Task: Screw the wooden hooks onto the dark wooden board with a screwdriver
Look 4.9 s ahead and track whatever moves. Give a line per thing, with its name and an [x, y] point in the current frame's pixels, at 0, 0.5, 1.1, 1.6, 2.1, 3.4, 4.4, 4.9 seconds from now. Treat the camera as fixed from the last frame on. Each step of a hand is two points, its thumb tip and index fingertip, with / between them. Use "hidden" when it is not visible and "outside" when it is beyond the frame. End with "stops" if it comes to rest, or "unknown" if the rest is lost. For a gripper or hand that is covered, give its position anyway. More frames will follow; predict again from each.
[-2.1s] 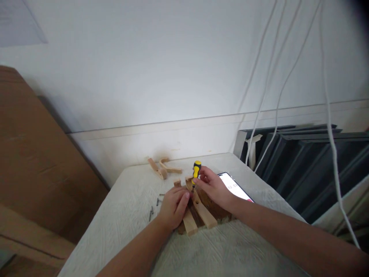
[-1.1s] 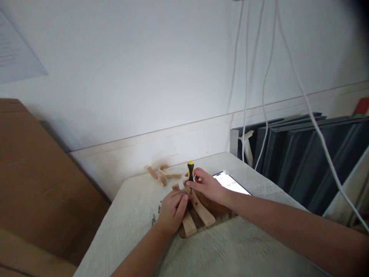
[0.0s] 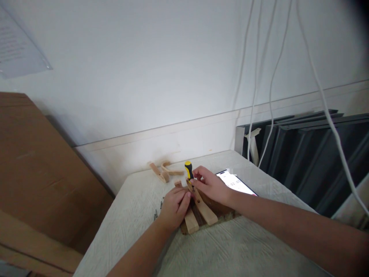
yellow and black screwdriver: [190, 173] [196, 172] [194, 172] [191, 174] [191, 174] [189, 175] [198, 176] [199, 175]

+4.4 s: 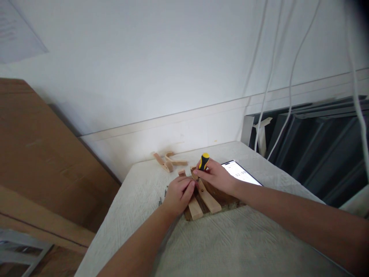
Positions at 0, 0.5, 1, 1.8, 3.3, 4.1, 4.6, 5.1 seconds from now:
yellow and black screwdriver: [202, 165] [203, 164] [204, 164] [204, 163] [206, 163] [206, 163] [210, 167] [202, 173]
light wooden hook: [161, 162] [161, 162] [161, 162] [161, 162] [161, 162] [162, 161] [196, 190] [194, 188]
left hand: [194, 183]/[199, 187] [194, 183]/[199, 187] [194, 183]/[199, 187] [194, 182]/[196, 189] [175, 178]/[179, 169] [160, 171]/[156, 166] [176, 179]/[172, 172] [176, 176]/[176, 167]
right hand: [195, 171]/[196, 172] [197, 169]/[196, 172] [196, 168]/[197, 172] [197, 165]/[198, 170] [203, 158]/[200, 167] [202, 159]/[200, 167] [204, 164]/[203, 172] [193, 182]/[193, 179]

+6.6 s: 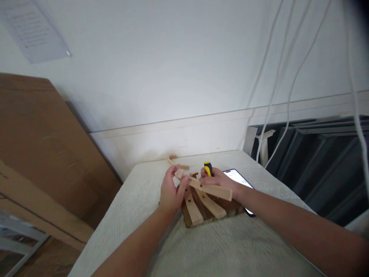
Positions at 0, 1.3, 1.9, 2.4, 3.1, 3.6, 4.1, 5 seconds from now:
yellow and black screwdriver: [210, 172] [208, 167] [206, 177] [206, 179] stops
light wooden hook: [205, 188] [206, 192] [208, 192] [210, 194] [210, 197] stops
left hand: [184, 177]/[178, 167] [178, 175]/[181, 173] [168, 190]/[170, 191] [186, 183]/[191, 183] [192, 191]/[196, 191] [194, 193]/[197, 193] [195, 192]/[195, 197] [193, 185]/[194, 195]
right hand: [200, 182]/[206, 179] [202, 172]/[207, 176] [203, 181]/[206, 182] [203, 184]/[205, 186] stops

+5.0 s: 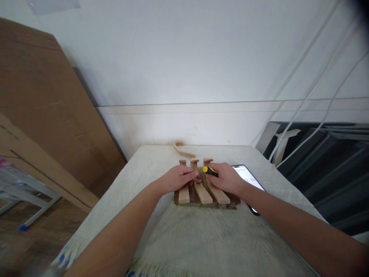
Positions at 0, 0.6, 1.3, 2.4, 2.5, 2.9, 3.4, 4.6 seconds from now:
yellow and black screwdriver: [211, 172] [210, 171] [209, 170] [222, 154] [220, 157] [219, 167] [218, 167] [218, 171]
left hand: [200, 173]/[198, 184] [212, 202]/[206, 195] [212, 175]/[207, 184] [172, 154]/[178, 157] [175, 154]/[182, 160] [182, 161]/[186, 165] stops
right hand: [209, 176]/[211, 177] [208, 175]/[209, 176] [208, 176]/[208, 176] [219, 158]/[215, 157] [218, 157]/[213, 158] [218, 163]/[216, 167] [214, 166]/[213, 166] [213, 171]/[210, 171]

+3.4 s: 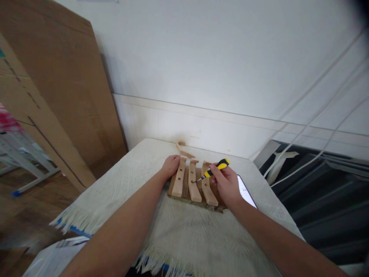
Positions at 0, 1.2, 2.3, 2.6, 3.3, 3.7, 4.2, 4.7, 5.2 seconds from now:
yellow and black screwdriver: [214, 169] [214, 172] [208, 166] stops
right hand: [211, 167]/[210, 168] [209, 172]/[207, 171] [204, 170]/[205, 170] [206, 171]/[204, 168] [203, 173]/[201, 170] [202, 173]/[202, 170] [205, 170]/[204, 163] [202, 170]/[204, 166] [206, 168]/[206, 168]

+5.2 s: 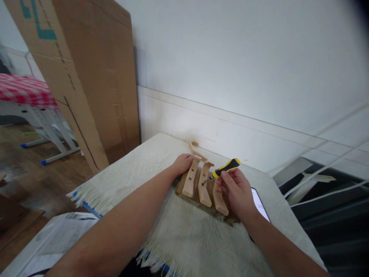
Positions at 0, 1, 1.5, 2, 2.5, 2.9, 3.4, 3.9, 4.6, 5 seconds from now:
yellow and black screwdriver: [225, 168] [226, 171] [225, 170] [225, 173] [225, 175] [226, 175] [222, 177] [228, 174] [230, 178] [229, 178]
right hand: [223, 172]/[222, 172] [227, 173]/[226, 163] [224, 171]/[225, 171] [229, 174]/[226, 164] [224, 172]/[224, 172] [223, 172]/[224, 173] [226, 172]/[228, 168] [226, 173]/[235, 169] [225, 175]/[233, 173] [224, 175]/[232, 173]

